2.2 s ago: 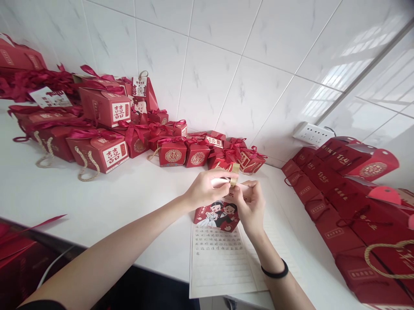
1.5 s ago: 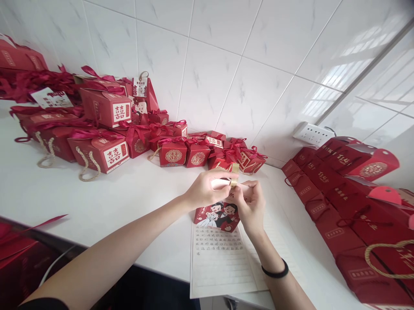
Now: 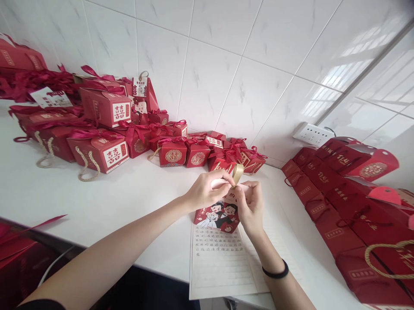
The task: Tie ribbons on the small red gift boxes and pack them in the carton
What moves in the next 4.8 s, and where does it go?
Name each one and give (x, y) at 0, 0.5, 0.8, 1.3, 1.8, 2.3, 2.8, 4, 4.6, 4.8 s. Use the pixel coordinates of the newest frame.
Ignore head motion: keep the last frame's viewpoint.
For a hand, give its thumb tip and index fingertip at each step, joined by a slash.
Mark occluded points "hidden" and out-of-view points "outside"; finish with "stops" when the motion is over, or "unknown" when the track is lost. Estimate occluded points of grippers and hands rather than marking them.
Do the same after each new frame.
left hand: (230, 185)/(231, 188) (230, 186)/(235, 183) (231, 186)/(236, 183) (233, 189)/(237, 171) (233, 187)/(234, 176) (233, 187)/(235, 184) (233, 186)/(235, 186) (234, 187)/(234, 186) (232, 188)/(230, 188) (231, 187)/(229, 188)

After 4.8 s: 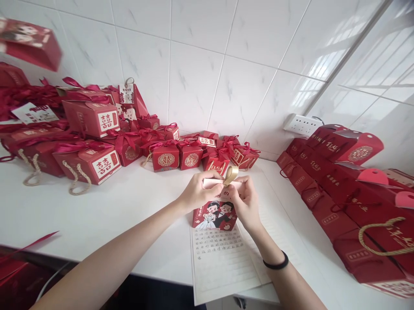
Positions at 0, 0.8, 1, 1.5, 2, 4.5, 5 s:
red gift box with cartoon couple and gold ribbon: (215, 210) (216, 209) (216, 210) (236, 192) (211, 167) hidden hidden
black and clear pen: hidden hidden hidden (260, 230) (260, 230) (242, 191) (247, 185)
left hand: (223, 186)/(222, 186) (225, 184)/(226, 184) (225, 185)/(225, 183) (226, 193)/(224, 181) (201, 162)/(211, 164) unknown
right hand: (230, 184)/(233, 187) (230, 183)/(234, 187) (230, 185)/(232, 187) (262, 171)/(266, 171) (243, 192)/(256, 198) (236, 183)/(244, 187) (239, 181)/(245, 182)

